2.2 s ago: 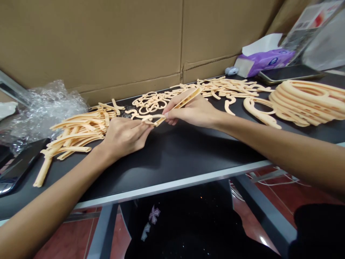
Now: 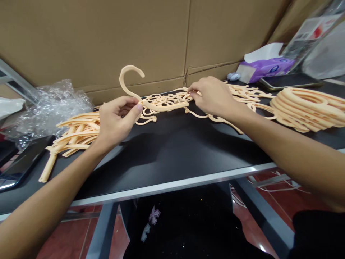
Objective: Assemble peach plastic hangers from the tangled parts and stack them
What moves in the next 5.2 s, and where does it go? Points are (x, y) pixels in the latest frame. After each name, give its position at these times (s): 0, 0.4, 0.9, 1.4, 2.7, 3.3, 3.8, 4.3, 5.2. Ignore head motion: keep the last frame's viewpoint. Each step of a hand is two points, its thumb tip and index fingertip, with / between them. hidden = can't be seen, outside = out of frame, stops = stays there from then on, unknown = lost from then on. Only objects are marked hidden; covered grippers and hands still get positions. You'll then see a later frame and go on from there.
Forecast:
peach plastic hanger body with hook: (142, 103) (144, 104) (147, 109) (145, 105) (180, 80) (180, 82) (180, 84) (179, 86) (144, 108)
left hand: (143, 106)/(142, 106) (146, 110)/(143, 110) (146, 112)/(146, 112) (143, 109)/(144, 108) (137, 106)/(140, 101) (137, 108)/(137, 114) (110, 99)/(111, 102) (101, 117)/(111, 115) (149, 111)/(150, 117)
right hand: (192, 93)/(187, 96) (200, 80)/(190, 81) (191, 92)/(185, 89) (179, 94)/(175, 100) (180, 80)/(177, 88) (181, 80)/(178, 88) (180, 84)/(177, 88) (179, 89)/(177, 91) (164, 113)/(162, 115)

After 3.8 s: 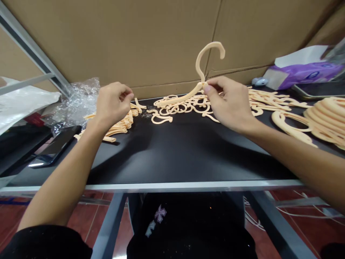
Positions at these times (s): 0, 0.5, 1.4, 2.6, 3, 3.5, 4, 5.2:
peach plastic hanger body with hook: (203, 85) (200, 88) (164, 107) (165, 102) (178, 83) (164, 105) (170, 115) (168, 115)
left hand: (132, 96)/(132, 99) (122, 112)/(130, 111) (169, 110)/(168, 115) (163, 104)/(162, 104) (125, 94)/(129, 90) (167, 110)/(160, 116) (172, 120)/(161, 126) (169, 118)/(157, 124)
right hand: (203, 85)/(199, 89) (201, 90)/(197, 92) (183, 114)/(180, 115) (187, 111)/(188, 117) (194, 103)/(192, 108) (185, 114)/(184, 120) (227, 106)/(226, 106) (254, 65)/(241, 69)

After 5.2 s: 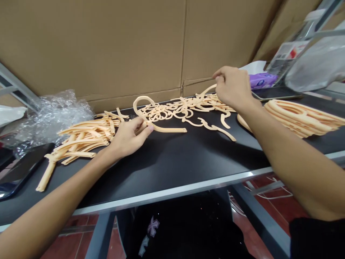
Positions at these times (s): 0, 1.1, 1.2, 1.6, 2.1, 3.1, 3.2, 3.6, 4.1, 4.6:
peach plastic hanger body with hook: (150, 124) (145, 122) (145, 123) (143, 123) stops
peach hanger arm extension: (209, 89) (174, 122) (172, 116) (176, 116) (178, 120) (179, 123) (180, 127) (181, 128) stops
left hand: (152, 127)/(140, 134) (150, 125)/(143, 131) (150, 125)/(142, 131) (147, 124)/(130, 131) (145, 123)/(128, 130) (143, 125)/(129, 131) (143, 125)/(128, 132) (144, 125)/(129, 132) (142, 124)/(131, 131) (143, 126)/(134, 132)
right hand: (217, 78)/(208, 80) (174, 123)/(173, 126) (176, 116)/(175, 121) (178, 116)/(182, 121) (176, 125)/(175, 121) (176, 124)/(182, 128) (178, 127)/(183, 131) (180, 128)/(181, 133) stops

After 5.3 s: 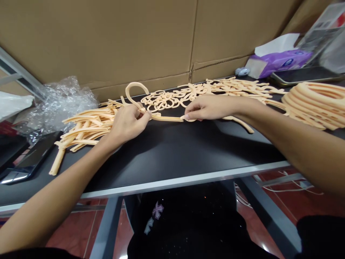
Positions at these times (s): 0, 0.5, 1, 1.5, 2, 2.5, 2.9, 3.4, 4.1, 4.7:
peach plastic hanger body with hook: (144, 112) (145, 112) (145, 112) (146, 111) (144, 111) (126, 98) (118, 96) (121, 97) (122, 97) (125, 98)
peach hanger arm extension: (189, 119) (189, 119) (189, 118) (187, 117) (186, 115) (180, 104) (185, 99) (189, 99) (187, 101) (187, 101)
left hand: (146, 114)/(137, 120) (146, 114)/(138, 121) (147, 111)/(137, 121) (146, 112)/(138, 121) (146, 111)/(136, 121) (132, 97)/(124, 110) (124, 94)/(117, 108) (126, 95)/(121, 109) (128, 96)/(122, 110) (131, 96)/(122, 110)
right hand: (187, 120)/(192, 124) (186, 119)/(189, 123) (185, 119)/(188, 123) (187, 117)/(185, 120) (187, 115)/(185, 120) (182, 102)/(180, 105) (188, 101)/(190, 104) (226, 85)/(216, 82) (216, 88)/(213, 90) (213, 74)/(207, 79)

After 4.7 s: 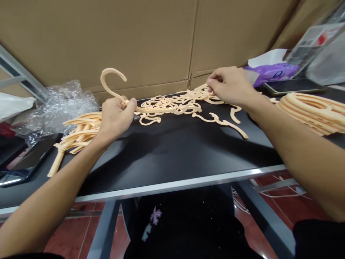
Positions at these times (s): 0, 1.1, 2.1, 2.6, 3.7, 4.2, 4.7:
peach plastic hanger body with hook: (127, 103) (141, 100) (145, 102) (153, 106) (178, 90) (185, 94) (189, 96)
peach hanger arm extension: (186, 107) (188, 97) (210, 79) (229, 86) (243, 88) (243, 84) (245, 84)
peach hanger arm extension: (202, 88) (177, 89) (148, 128) (151, 137) (139, 142) (133, 141) (142, 139)
left hand: (132, 101)/(124, 114) (148, 105)/(147, 109) (163, 115)/(157, 112) (167, 130)/(159, 114) (148, 134)/(130, 136) (143, 140)/(139, 141) (145, 143)/(142, 142)
right hand: (210, 82)/(205, 87) (188, 82)/(184, 81) (159, 145)/(153, 141) (167, 112)/(159, 108) (183, 95)/(180, 93) (176, 98)/(186, 104) (184, 100)/(194, 108)

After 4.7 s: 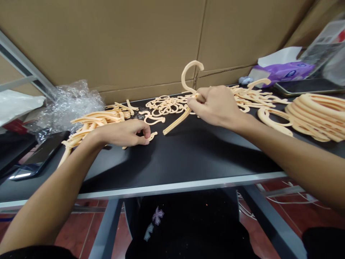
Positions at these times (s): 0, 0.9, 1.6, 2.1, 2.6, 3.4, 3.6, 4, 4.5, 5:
peach plastic hanger body with hook: (195, 96) (196, 98) (195, 100) (190, 102) (190, 103) (191, 104) (190, 103) (190, 100) (190, 99) (191, 97)
peach hanger arm extension: (147, 139) (158, 132) (157, 133) (155, 133) (155, 133) (155, 132) (155, 131) stops
left hand: (149, 143)/(146, 142) (156, 134)/(157, 134) (159, 131)/(158, 136) (156, 131)/(158, 133) (156, 130)/(157, 134) (151, 129)/(152, 137) unknown
right hand: (189, 101)/(200, 108) (190, 106)/(194, 110) (191, 108)/(193, 111) (189, 108)/(193, 112) (189, 108)/(194, 113) (189, 108)/(194, 114) (190, 108)/(196, 113) (191, 108)/(197, 113) (186, 103)/(190, 109) (185, 103)/(194, 108)

